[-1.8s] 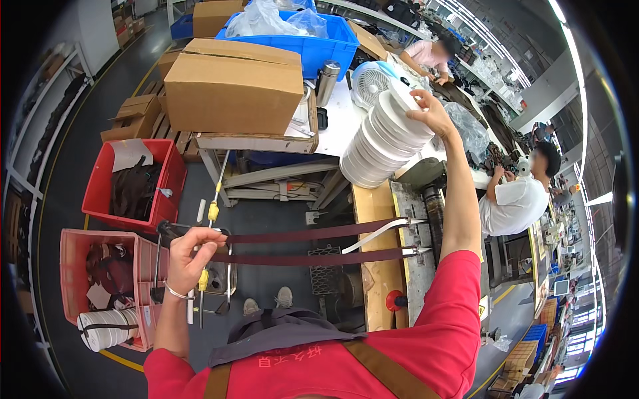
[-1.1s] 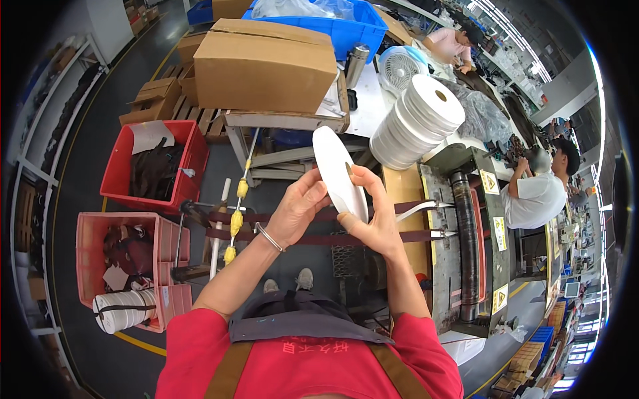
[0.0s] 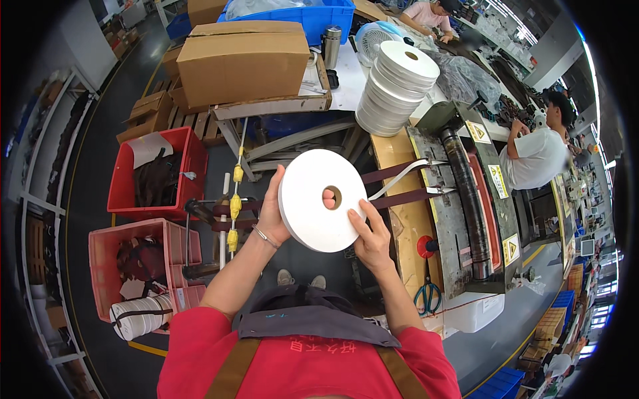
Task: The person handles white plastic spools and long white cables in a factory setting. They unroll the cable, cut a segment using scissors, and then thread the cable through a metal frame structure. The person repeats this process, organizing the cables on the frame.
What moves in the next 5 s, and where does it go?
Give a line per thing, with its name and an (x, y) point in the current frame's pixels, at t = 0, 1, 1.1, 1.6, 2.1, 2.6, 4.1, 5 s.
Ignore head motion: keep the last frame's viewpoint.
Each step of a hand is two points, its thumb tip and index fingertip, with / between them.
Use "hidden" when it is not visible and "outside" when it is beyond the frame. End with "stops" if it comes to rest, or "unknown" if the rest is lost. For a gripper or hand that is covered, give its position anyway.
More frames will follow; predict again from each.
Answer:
white tape roll: (323, 200) (327, 201) (312, 195) (285, 183) (292, 187) (286, 180) (307, 209) (284, 283)
left hand: (276, 167)/(320, 172) (317, 200)/(314, 177) (308, 195)/(293, 175) (302, 191)/(269, 168) (314, 209)/(274, 171) (322, 225)/(287, 184) (309, 225)/(300, 208) (274, 284)/(276, 274)
right hand: (359, 228)/(351, 210) (350, 244)/(355, 230) (343, 237)/(347, 230) (319, 218)/(321, 218) (332, 225)/(334, 226) (330, 214)/(329, 206) (329, 222)/(327, 227) (295, 304)/(294, 283)

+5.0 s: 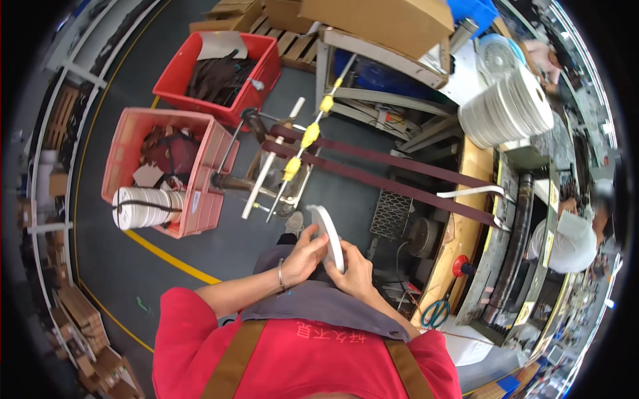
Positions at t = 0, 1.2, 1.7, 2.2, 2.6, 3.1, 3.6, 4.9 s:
white tape roll: (329, 237) (282, 156) (302, 118) (319, 129) (316, 135) (315, 123) stops
left hand: (320, 235)/(321, 223) (279, 169)/(284, 160) (289, 142)/(292, 129) (291, 130)/(297, 124) (298, 135)/(301, 128) (295, 124)/(299, 117) (295, 132)/(297, 124) (293, 125)/(296, 121)
right hand: (330, 264)/(339, 242) (303, 175)/(301, 160) (322, 125)/(323, 119) (350, 153)/(348, 142) (293, 149)/(293, 145) (366, 146)/(367, 148) (390, 154)/(391, 157) (394, 158)/(397, 160)

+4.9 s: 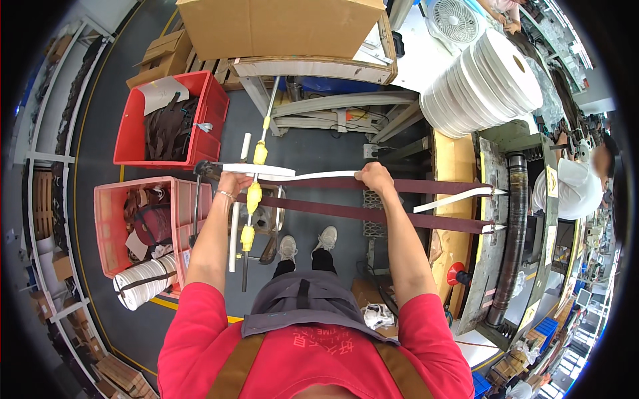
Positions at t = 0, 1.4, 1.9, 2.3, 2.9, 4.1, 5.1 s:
left hand: (243, 172)/(245, 165) (364, 189)/(364, 185) (388, 187)/(391, 172) (387, 198)/(401, 182) (389, 202)/(395, 189) (415, 190)/(423, 183) (424, 247)/(423, 249)
right hand: (358, 175)/(363, 175) (401, 184)/(395, 171) (416, 191)/(412, 180) (399, 192)/(395, 191) (398, 197)/(394, 200) (378, 260)/(378, 243) (431, 322)/(436, 319)

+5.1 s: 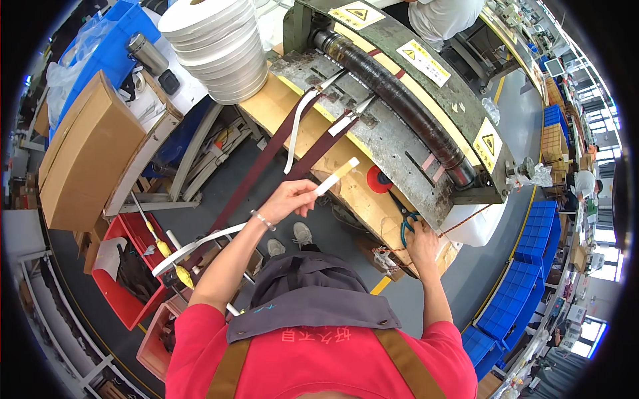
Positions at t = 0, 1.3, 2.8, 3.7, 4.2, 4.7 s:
teal-handled scissors: (407, 218) (371, 222) (405, 223) stops
left hand: (315, 195)/(319, 196) (344, 202)/(345, 206) (254, 178)/(257, 178) (255, 185)/(258, 187) stops
right hand: (413, 233)/(415, 226) (360, 216)/(360, 227) (270, 169)/(270, 169) (264, 173)/(266, 171) stops

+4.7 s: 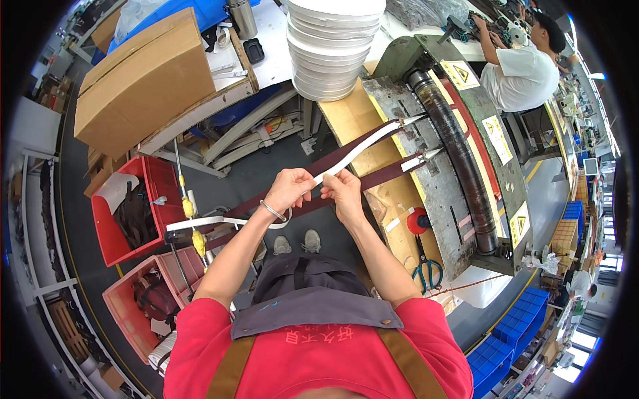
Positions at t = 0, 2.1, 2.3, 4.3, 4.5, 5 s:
white tape roll: (336, 5) outside outside outside outside outside
right hand: (325, 176)/(326, 175) (343, 6)/(349, 0) (334, 7)/outside (332, 12)/outside (333, 1)/outside outside

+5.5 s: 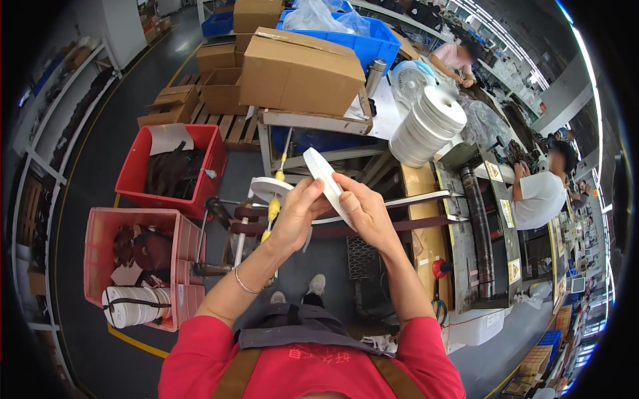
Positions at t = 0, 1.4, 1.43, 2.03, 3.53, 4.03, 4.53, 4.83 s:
white tape roll: (329, 187) (360, 274) (362, 282) (328, 310) (315, 321) (268, 300) (264, 264) (271, 250)
left hand: (319, 181)/(332, 177) (332, 277)/(325, 254) (332, 278)/(324, 250) (306, 293)/(309, 287) (293, 317)/(293, 305) (254, 305)/(248, 291) (252, 264)/(251, 254) (251, 245)/(251, 239)
right hand: (344, 194)/(339, 176) (391, 279)/(389, 265) (391, 280)/(387, 267) (381, 275)/(374, 274) (338, 306)/(331, 295) (285, 308)/(280, 298) (283, 272)/(277, 260) (302, 267)/(307, 241)

